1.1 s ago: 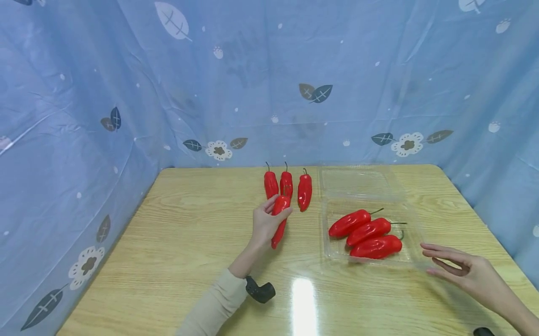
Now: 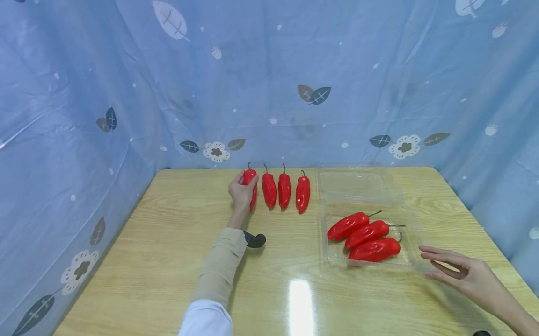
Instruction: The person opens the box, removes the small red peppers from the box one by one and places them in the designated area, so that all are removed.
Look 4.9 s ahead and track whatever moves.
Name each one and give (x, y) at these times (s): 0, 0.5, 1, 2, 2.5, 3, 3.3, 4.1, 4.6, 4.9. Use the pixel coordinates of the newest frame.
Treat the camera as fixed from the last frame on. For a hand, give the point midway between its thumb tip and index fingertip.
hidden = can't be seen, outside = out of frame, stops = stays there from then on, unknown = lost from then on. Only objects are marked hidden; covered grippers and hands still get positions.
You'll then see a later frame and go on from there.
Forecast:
small red pepper: (376, 250) (376, 250) (376, 250) (376, 250) (376, 250) (376, 250) (377, 252) (382, 243) (380, 228) (359, 217)
left hand: (252, 173) (250, 177) (251, 178) (299, 192) (345, 227) (401, 241) (401, 250) (402, 243) (398, 224) (373, 214)

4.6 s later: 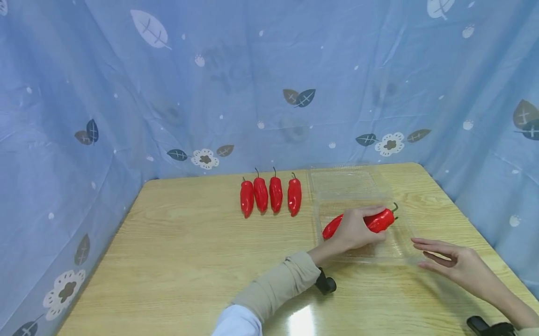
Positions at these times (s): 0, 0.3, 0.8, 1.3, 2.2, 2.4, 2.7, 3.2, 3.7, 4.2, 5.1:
small red pepper: (371, 226) (350, 216) (295, 237) (282, 250) (300, 242) stops
left hand: (388, 220) (364, 212) (301, 218) (282, 231) (303, 226) (303, 226) (301, 226) (300, 221) (333, 238) (361, 235) (384, 227)

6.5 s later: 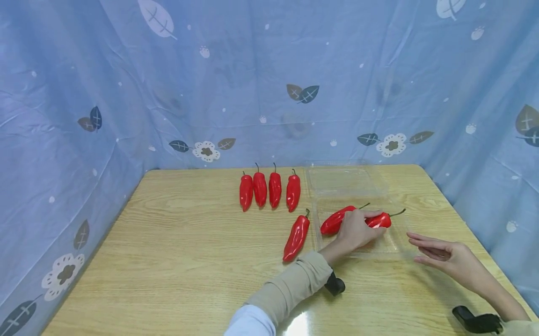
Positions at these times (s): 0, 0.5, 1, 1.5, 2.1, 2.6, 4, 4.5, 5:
small red pepper: (369, 226) (370, 229) (349, 229) (307, 245) (275, 254) (270, 241) (273, 228) stops
left hand: (388, 222) (386, 222) (361, 220) (314, 229) (277, 233) (271, 222) (275, 213) (273, 211) (266, 209)

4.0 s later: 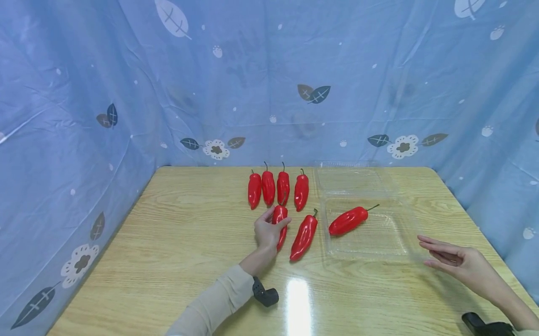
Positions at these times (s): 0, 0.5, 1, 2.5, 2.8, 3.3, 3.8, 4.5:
small red pepper: (348, 220) (348, 220) (348, 220) (348, 220) (349, 220) (359, 228) (373, 225) (353, 239)
left hand: (283, 212) (281, 210) (275, 208) (377, 212) (373, 211) (376, 220) (388, 218) (373, 224)

